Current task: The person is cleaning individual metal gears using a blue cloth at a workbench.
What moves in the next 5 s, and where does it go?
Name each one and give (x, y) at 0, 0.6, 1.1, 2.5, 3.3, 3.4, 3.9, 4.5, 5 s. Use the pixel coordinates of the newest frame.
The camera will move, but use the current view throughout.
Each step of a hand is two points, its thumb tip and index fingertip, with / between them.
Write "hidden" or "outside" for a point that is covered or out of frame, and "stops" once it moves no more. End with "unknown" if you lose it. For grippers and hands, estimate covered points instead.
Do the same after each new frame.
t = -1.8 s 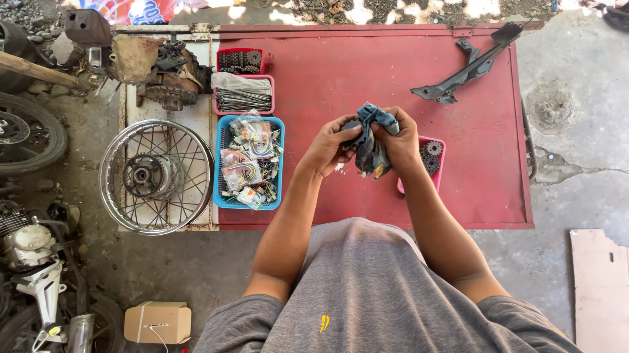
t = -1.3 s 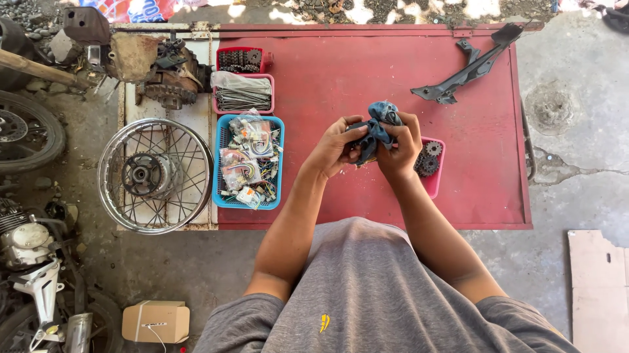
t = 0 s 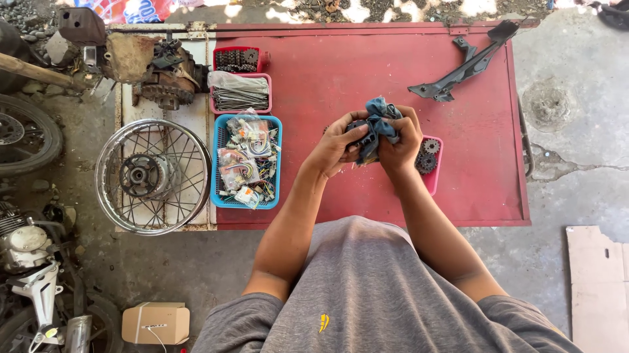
blue cloth rag: (374, 128) (377, 134) (367, 139) (376, 137) (373, 141) (383, 135) (387, 142) (418, 164) (420, 174)
dark metal sprocket gear: hidden (352, 125) (349, 132) (358, 127) (353, 132) (362, 135) (371, 132) (404, 128) (417, 151)
left hand: (364, 127)/(367, 114) (362, 118)/(366, 106) (358, 124)/(356, 124) (362, 121)/(360, 117) (365, 130)/(363, 123) (365, 131)/(363, 123) (371, 133)/(366, 120) (398, 125)/(396, 118) (413, 149)/(414, 141)
right hand: (376, 118)/(384, 126) (375, 117)/(379, 112) (364, 120)/(367, 143) (370, 119)/(373, 131) (372, 130)/(377, 138) (385, 122)/(384, 130) (381, 131)/(387, 135) (435, 134)/(418, 147) (420, 157)/(424, 153)

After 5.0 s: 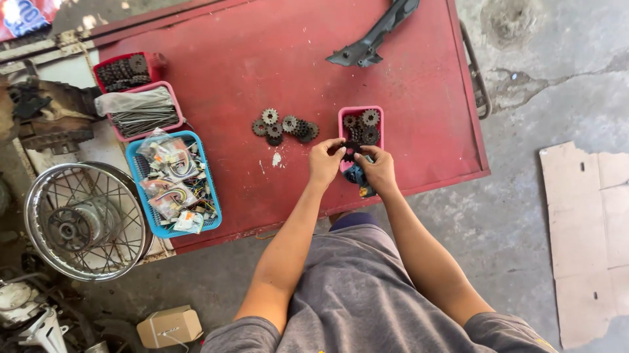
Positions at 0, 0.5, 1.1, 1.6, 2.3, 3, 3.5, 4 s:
blue cloth rag: (358, 176) (353, 149) (344, 144) (339, 148) (339, 145) (326, 136) (336, 118) (312, 119)
dark metal sprocket gear: (350, 150) (347, 128) (343, 127) (338, 135) hidden hidden hidden hidden
left hand: (345, 149)/(345, 139) (347, 129)/(346, 120) (340, 123)/(338, 123) (334, 130)/(335, 130) (329, 120)/(323, 125) (318, 113)/(312, 115) (307, 111)/(312, 107) (288, 112)/(304, 101)
right hand: (355, 156)/(360, 148) (351, 132)/(356, 131) (339, 123)/(342, 124) (336, 132)/(337, 133) (330, 126)/(339, 116) (320, 123)/(324, 121) (363, 81)/(356, 84) (309, 120)/(308, 110)

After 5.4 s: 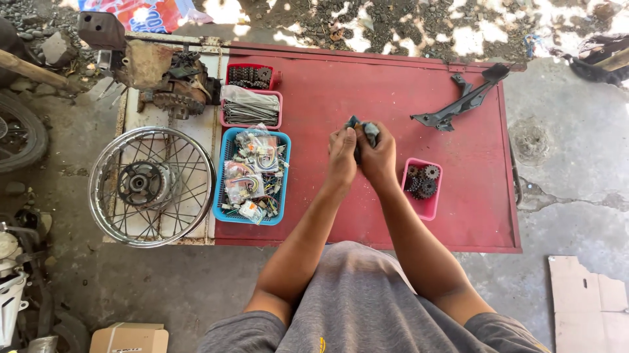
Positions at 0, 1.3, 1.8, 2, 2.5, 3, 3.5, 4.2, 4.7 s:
blue cloth rag: (363, 135) (376, 137) (375, 147) (377, 142) (377, 144) (376, 144) (363, 139) (369, 138) (363, 148)
left hand: (350, 132)/(353, 121) (365, 129)/(367, 115) (364, 124)/(367, 106) (364, 125)/(367, 107) (362, 123)/(371, 108) (359, 126)/(363, 109) (342, 128)/(354, 117) (351, 132)/(357, 129) (347, 128)/(356, 118)
right hand: (353, 133)/(356, 130) (370, 130)/(374, 136) (366, 140)/(370, 133) (366, 136)/(372, 133) (362, 135)/(368, 136) (366, 135)/(374, 143) (360, 139)/(377, 114) (366, 132)/(368, 131) (354, 148)/(360, 151)

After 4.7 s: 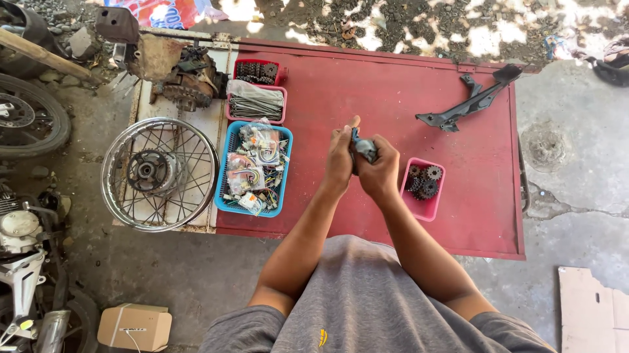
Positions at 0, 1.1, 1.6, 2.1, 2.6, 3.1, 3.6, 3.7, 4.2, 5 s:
blue cloth rag: (362, 149) (366, 141) (359, 156) (367, 154) (358, 162) (362, 158) (350, 143) (343, 147) stops
left hand: (346, 128)/(357, 119) (350, 134)/(363, 133) (345, 133)/(356, 120) (349, 136)/(364, 129) (345, 133)/(360, 125) (349, 133)/(360, 122) (329, 128)/(339, 129) (326, 126)/(334, 127) (326, 126)/(335, 130) (322, 118)/(333, 122)
right hand: (352, 148)/(357, 152) (355, 138)/(363, 144) (350, 157)/(352, 158) (363, 151)/(365, 157) (357, 173)/(348, 158) (349, 168)/(350, 160) (346, 145)/(348, 134) (326, 157)/(332, 144) (334, 150)/(337, 142) (328, 152)/(331, 146)

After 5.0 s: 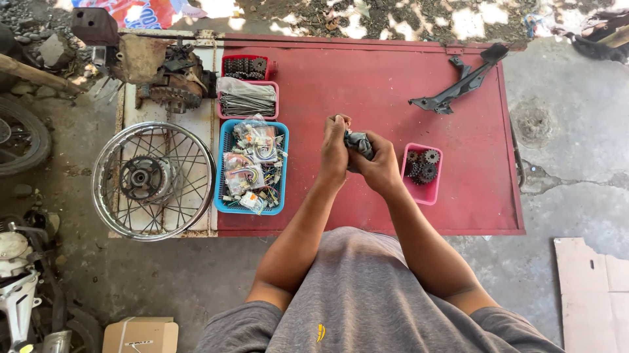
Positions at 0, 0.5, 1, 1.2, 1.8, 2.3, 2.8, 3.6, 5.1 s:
blue cloth rag: (358, 146) (369, 132) (365, 137) (361, 139) (348, 141) (354, 137) (353, 146) (358, 137) (364, 133)
left hand: (336, 117)/(346, 120) (351, 118)/(360, 121) (344, 119)/(353, 122) (342, 118)/(351, 123) (330, 116)/(340, 116) (333, 115)/(344, 117) (330, 113)/(340, 114) (338, 116)/(347, 119) (349, 123)/(351, 124)
right hand: (344, 151)/(347, 144) (357, 130)/(360, 124) (351, 137)/(355, 136) (349, 137)/(353, 137) (331, 145)/(335, 141) (342, 136)/(347, 136) (338, 146)/(344, 145) (348, 139)/(354, 138) (355, 132)/(357, 130)

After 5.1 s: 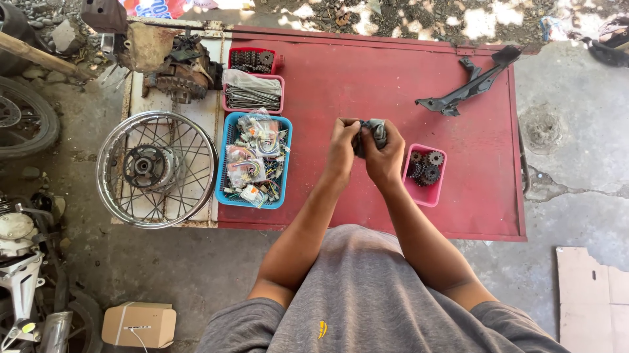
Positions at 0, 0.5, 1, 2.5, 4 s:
blue cloth rag: (371, 135) (364, 145) (368, 134) (370, 132) (357, 146)
left hand: (356, 124)/(357, 125) (352, 118)/(358, 121) (353, 118)/(349, 110) (359, 117)/(369, 109) (338, 123)/(354, 117)
right hand: (361, 133)/(364, 132) (348, 141)/(353, 140) (356, 131)/(365, 127) (360, 130)/(367, 124) (347, 143)/(355, 145)

